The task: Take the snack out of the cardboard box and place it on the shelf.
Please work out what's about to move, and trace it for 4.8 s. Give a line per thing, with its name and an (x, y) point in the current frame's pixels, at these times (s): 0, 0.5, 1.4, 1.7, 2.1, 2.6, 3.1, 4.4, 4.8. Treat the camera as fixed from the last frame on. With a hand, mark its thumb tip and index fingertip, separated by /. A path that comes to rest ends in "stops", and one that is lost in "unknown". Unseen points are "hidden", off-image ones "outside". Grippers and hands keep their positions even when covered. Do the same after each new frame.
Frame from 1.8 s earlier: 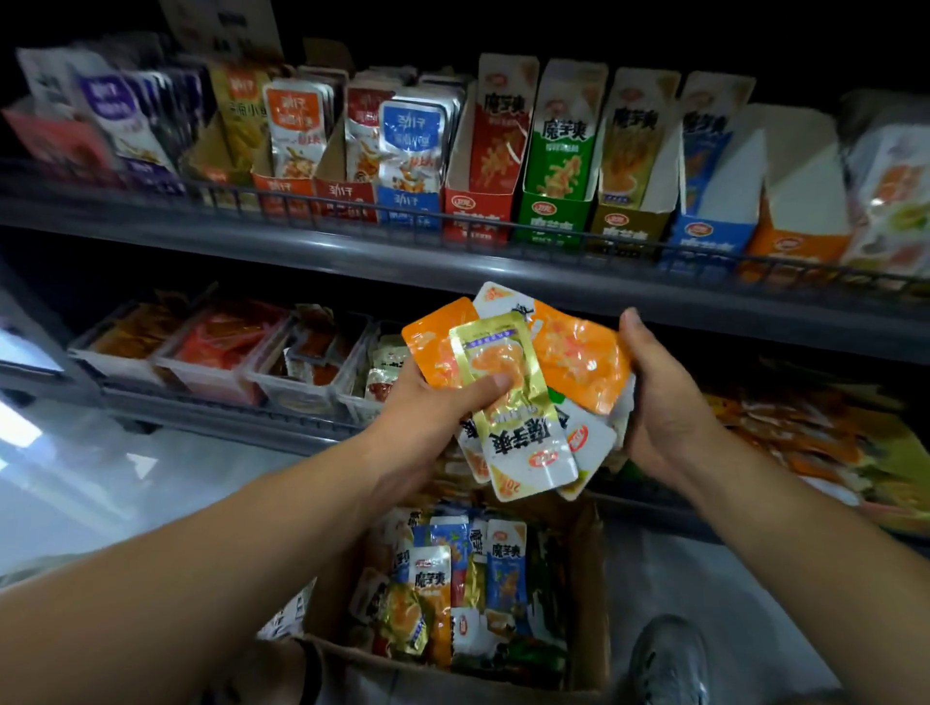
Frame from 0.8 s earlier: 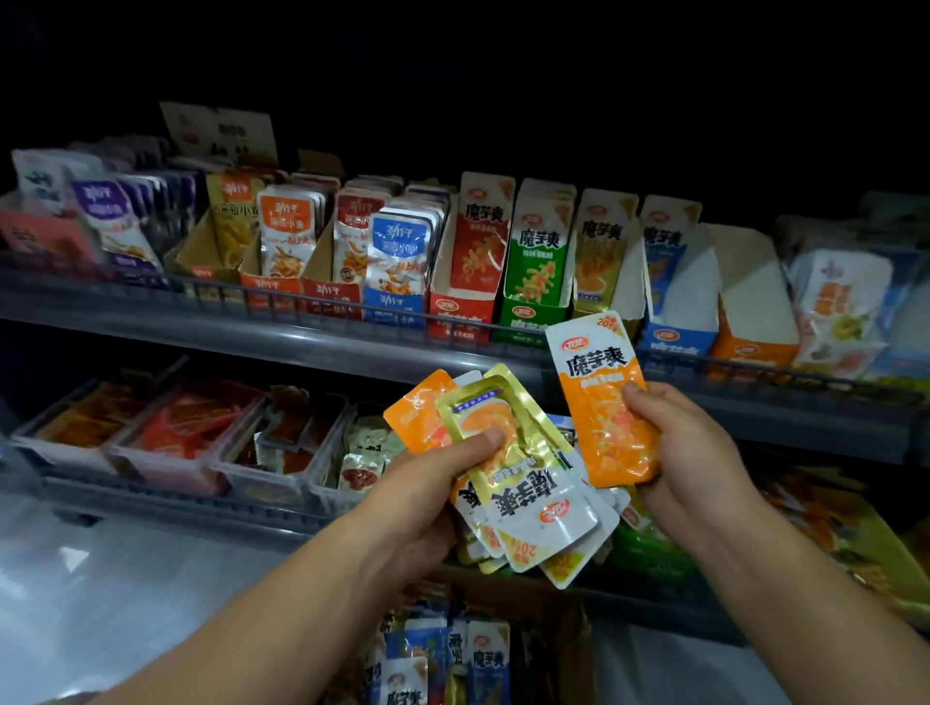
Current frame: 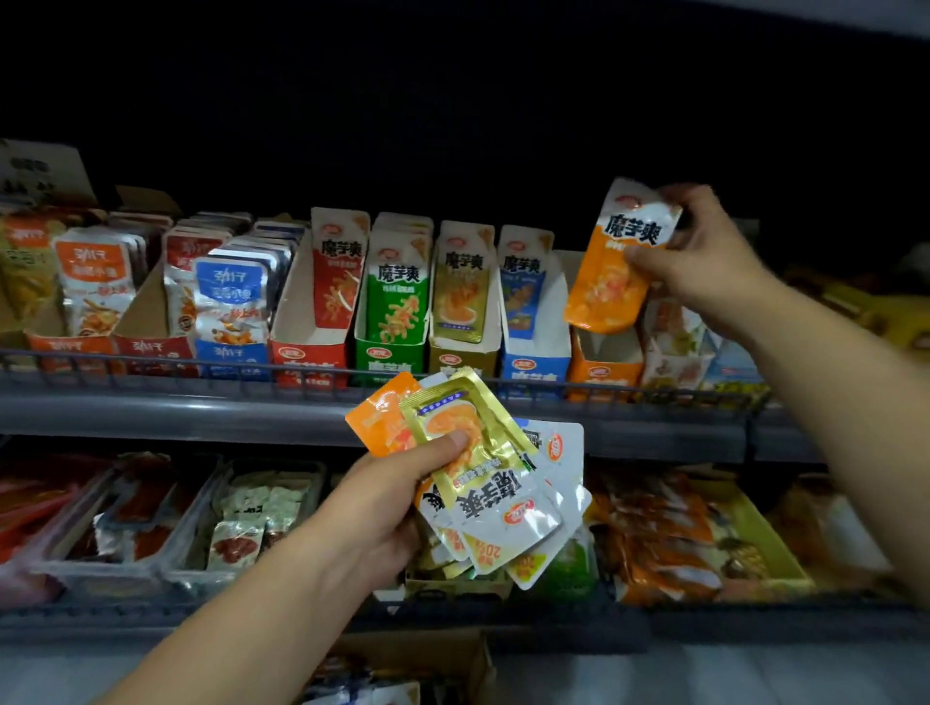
orange snack packet: (622, 256) (617, 272) (594, 297) (581, 290) stops
gold snack packet: (478, 465) (518, 445) (512, 470) (504, 478) (486, 482) (493, 480) (487, 479) (509, 263) (465, 290)
orange snack packet: (392, 424) (430, 399) (430, 417) (417, 422) (398, 428) (438, 428) (431, 433) (375, 429) (380, 419)
left hand: (473, 446)/(469, 440) (515, 420)/(508, 416) (505, 442)/(488, 424) (492, 452)/(481, 440) (475, 454)/(467, 446) (453, 457)/(438, 434) (450, 458)/(463, 457) (383, 456)/(378, 424) (389, 444)/(385, 419)
right hand: (630, 249)/(653, 195) (635, 232)/(636, 204) (610, 254)/(610, 236) (611, 247)/(609, 225) (488, 413)/(490, 422) (456, 470)/(461, 444) (480, 451)/(471, 442) (539, 242)/(545, 229) (478, 250)/(477, 224)

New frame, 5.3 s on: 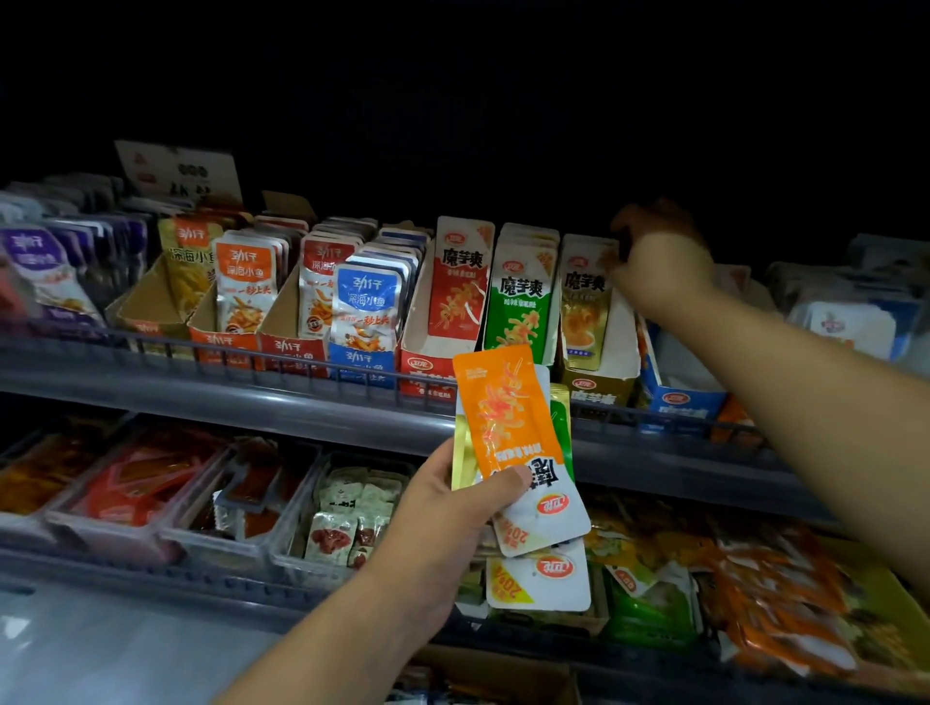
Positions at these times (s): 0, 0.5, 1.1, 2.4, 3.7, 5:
orange snack packet: (519, 448) (541, 446) (819, 316) (730, 325) (744, 345) (744, 345)
gold snack packet: (465, 448) (479, 448) (582, 462) (621, 485) (666, 502) (612, 525)
gold snack packet: hidden hidden (530, 446) (569, 469) (543, 521) (547, 519)
green snack packet: hidden hidden (624, 523) (667, 554) (593, 569) (554, 637)
left hand: (524, 477)/(520, 448) (545, 477)/(537, 444) (591, 491)/(560, 447) (635, 516)/(604, 471) (553, 544)/(544, 497) (570, 559)/(535, 489)
right hand: (612, 259)/(619, 228) (562, 503)/(568, 474) (863, 352)/(867, 314) (752, 288)/(767, 246) (653, 477)/(646, 465) (592, 525)/(583, 511)

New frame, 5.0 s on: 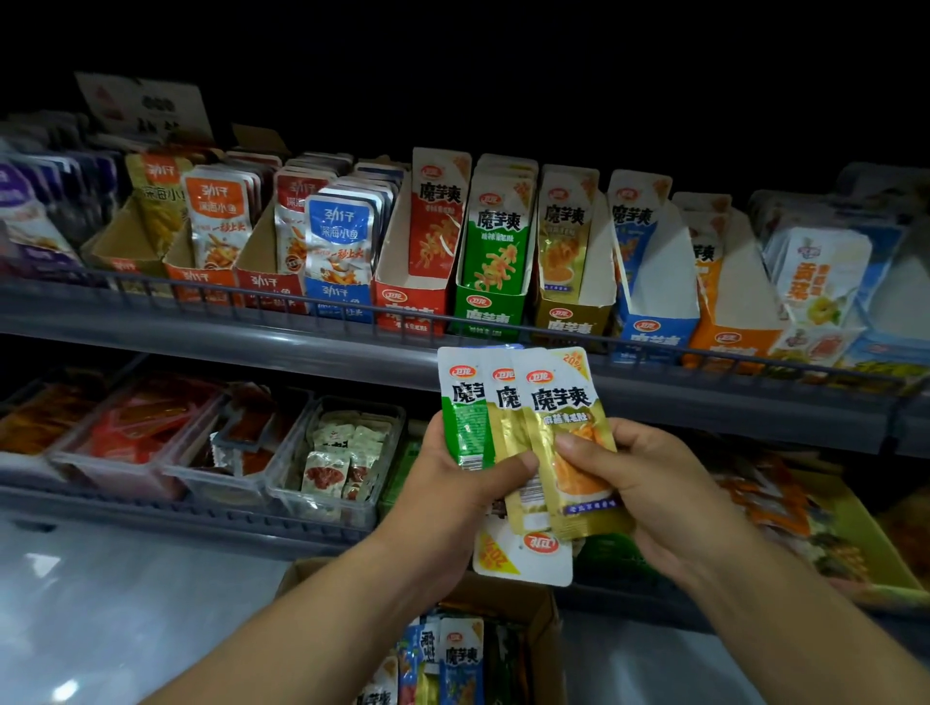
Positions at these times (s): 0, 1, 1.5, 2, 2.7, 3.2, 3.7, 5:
gold snack packet: (575, 440) (574, 430) (559, 437) (647, 320) (586, 185) (581, 211) (576, 242) (560, 247)
gold snack packet: (514, 436) (536, 436) (572, 415) (613, 390) (565, 240) (571, 274) hidden hidden
green snack packet: (517, 538) (501, 477) (512, 483) (490, 465) (492, 461) (489, 440) (482, 449) (486, 461)
green snack packet: (466, 419) (455, 412) (461, 410) (437, 394) (437, 385) (434, 369) (432, 364) (445, 381)
pair of gold snack packets: hidden hidden hidden (507, 353) (506, 346) (502, 331) (505, 330) (523, 343)
left hand: (534, 470)/(504, 411) (504, 434)/(497, 404) (509, 440)/(505, 407) (483, 420)/(477, 392) (489, 413)/(480, 383) (487, 394)/(478, 367) (483, 397)/(475, 362) (483, 412)/(465, 367)
right hand: (556, 440)/(550, 430) (558, 424)/(539, 415) (553, 434)/(543, 426) (647, 326)/(628, 307) (593, 196)/(594, 180) (592, 231)/(589, 194) (583, 231)/(583, 169) (492, 422)/(506, 406)

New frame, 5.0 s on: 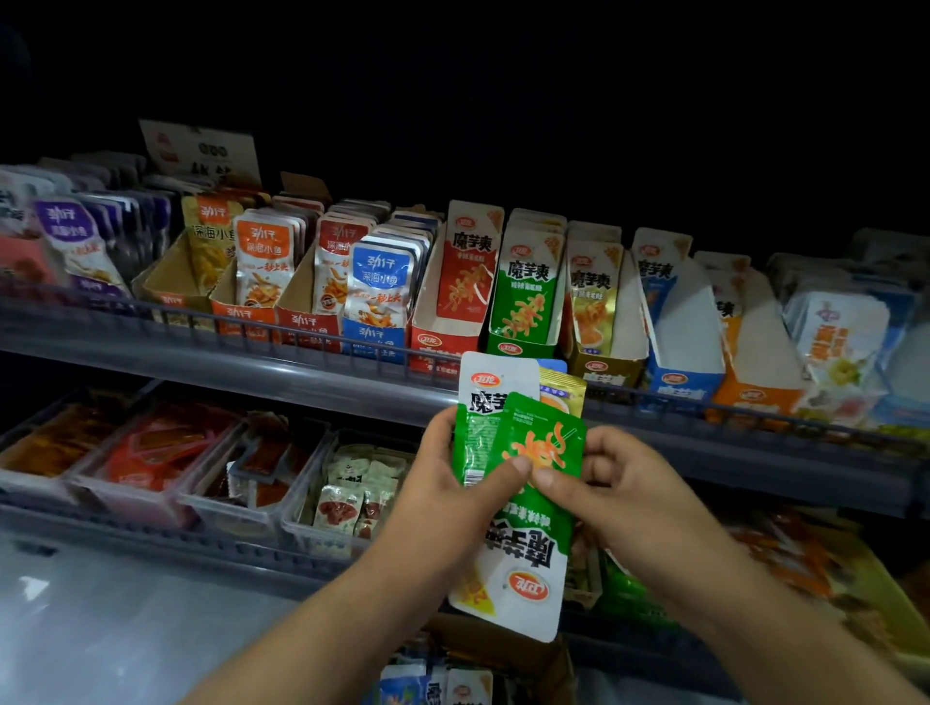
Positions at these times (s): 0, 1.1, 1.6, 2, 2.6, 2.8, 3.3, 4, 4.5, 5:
green snack packet: (523, 512) (603, 491) (600, 520) (644, 488) (597, 522) (611, 517) (636, 473) (577, 495) (565, 477) (549, 456)
green snack packet: (484, 429) (517, 474) (529, 470) (579, 445) (530, 475) (541, 498) (538, 494) (523, 502) (509, 481) (499, 462)
pair of gold snack packets: (561, 395) hidden (484, 450) (526, 481) (508, 475) (494, 467) (475, 467) (487, 470) (473, 450) (455, 436)
left hand: (521, 461)/(503, 415) (520, 487)/(493, 426) (545, 491)/(532, 449) (516, 496)/(529, 443) (552, 499)/(550, 451) (544, 519)/(539, 458) (526, 516)/(524, 459) (538, 517)/(536, 462) (520, 515)/(515, 443) (494, 475)/(498, 427)
right hand: (531, 473)/(542, 456) (589, 449)/(586, 441) (586, 474)/(577, 454) (627, 440)/(628, 424) (581, 469)/(580, 455) (592, 471)/(589, 457) (674, 431)/(683, 415) (561, 504)/(573, 459) (582, 395)/(581, 380) (557, 390)/(552, 380)

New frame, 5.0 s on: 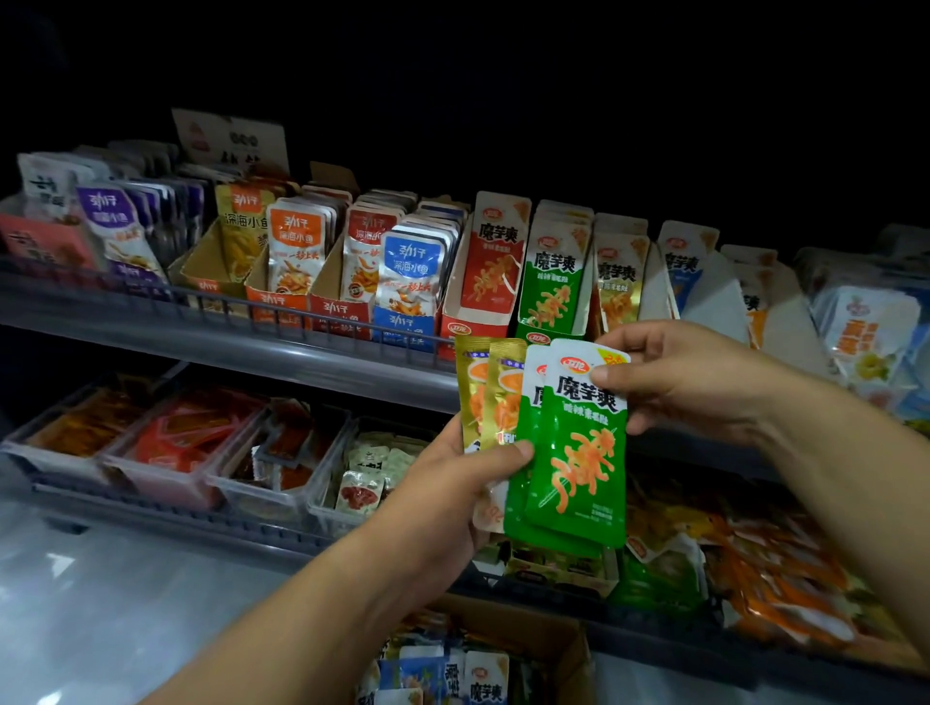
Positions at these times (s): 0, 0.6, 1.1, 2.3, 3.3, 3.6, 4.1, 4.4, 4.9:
green snack packet: (583, 442) (620, 253) (576, 252) (554, 277) stops
green snack packet: (532, 448) (572, 248) (542, 252) hidden hidden hidden hidden hidden hidden
pair of gold snack packets: (490, 422) (506, 439) (515, 439) (516, 441) (589, 486) (606, 495) (583, 466) (620, 517) (625, 446)
blue snack packet: hidden hidden hidden hidden (519, 435) (540, 449) (513, 406) (556, 423) (541, 392)
left hand: (530, 459)/(532, 413) (503, 456)/(511, 415) (514, 456)/(520, 413) (514, 455)/(520, 417) (548, 465)/(562, 444) (568, 474)/(573, 455) (550, 472)/(537, 431) (581, 498)/(578, 452) (583, 404)/(578, 390)
right hand: (589, 379)/(583, 369) (653, 205)/(663, 192) (590, 200)/(593, 177) (549, 283)/(572, 221) (606, 438)/(610, 412) (630, 450)/(633, 405) (636, 468)/(625, 458) (615, 508)/(604, 443) (614, 404)/(605, 373)

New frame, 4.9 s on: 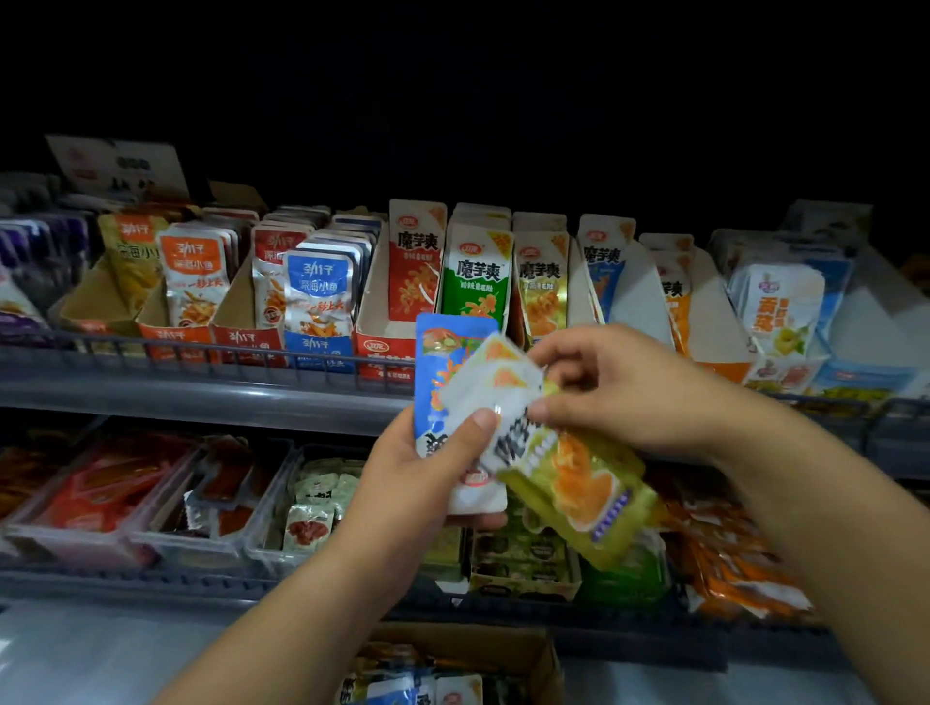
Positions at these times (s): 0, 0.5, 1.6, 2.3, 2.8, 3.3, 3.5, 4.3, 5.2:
pair of gold snack packets: (552, 451) (574, 255) (549, 287) (552, 304) (552, 304) (552, 304) (552, 304) (552, 304) hidden
blue snack packet: (450, 407) (458, 412) (458, 409) (532, 422) (647, 267) (630, 267) (616, 282) (619, 276) hidden
left hand: (492, 417)/(491, 400) (473, 412)/(485, 397) (471, 420)/(481, 395) (476, 437)/(457, 414) (619, 237)/(605, 222) (608, 239)/(608, 232) (605, 231)/(602, 228) (583, 220)/(578, 216) outside
right hand: (528, 412)/(517, 380) (590, 235)/(593, 217) (549, 290)/(561, 221) (571, 419)/(560, 349) (657, 252)/(666, 235) (656, 232)/(653, 200) (638, 234)/(628, 222) (642, 292)/(641, 281) outside

